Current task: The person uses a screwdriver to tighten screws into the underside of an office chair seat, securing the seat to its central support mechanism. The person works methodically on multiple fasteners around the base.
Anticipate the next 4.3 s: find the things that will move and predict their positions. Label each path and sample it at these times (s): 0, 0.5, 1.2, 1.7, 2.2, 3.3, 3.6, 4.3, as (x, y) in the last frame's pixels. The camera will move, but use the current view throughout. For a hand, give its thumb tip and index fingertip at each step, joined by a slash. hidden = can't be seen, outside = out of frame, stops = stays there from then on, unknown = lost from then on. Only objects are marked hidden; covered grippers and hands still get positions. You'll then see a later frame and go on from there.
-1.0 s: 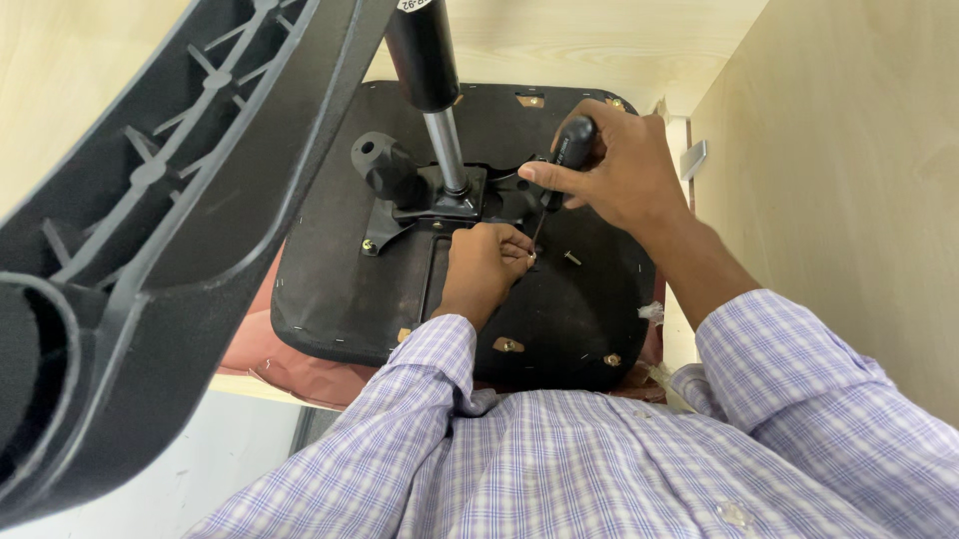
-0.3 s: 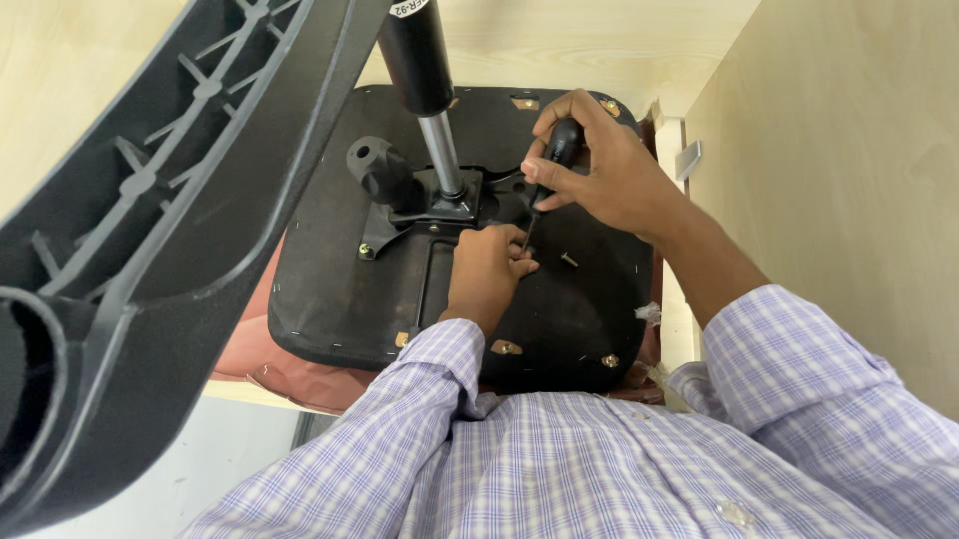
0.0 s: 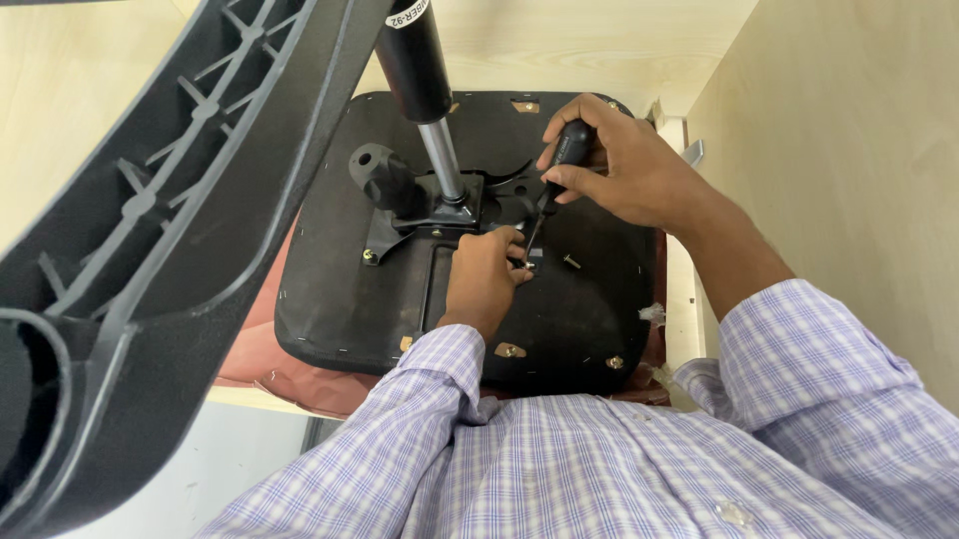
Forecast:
black-handled screwdriver: (559, 171) (557, 171) (557, 174) (556, 174) (553, 175) (567, 179) (587, 167) (588, 168)
small metal screw: (527, 264) (528, 261) (530, 259) (527, 257) (532, 257) hidden hidden (518, 245)
left hand: (526, 273)/(523, 240) (530, 259)/(518, 260) (521, 262)/(537, 209) (534, 264)/(526, 213) (539, 267)/(522, 222) (530, 253)/(528, 239) stops
right hand: (555, 174)/(553, 140) (546, 179)/(549, 144) (549, 191)/(552, 153) (550, 192)/(556, 151) (541, 190)/(558, 152) (554, 170)/(593, 149) (581, 140)/(618, 123) (580, 146)/(616, 131)

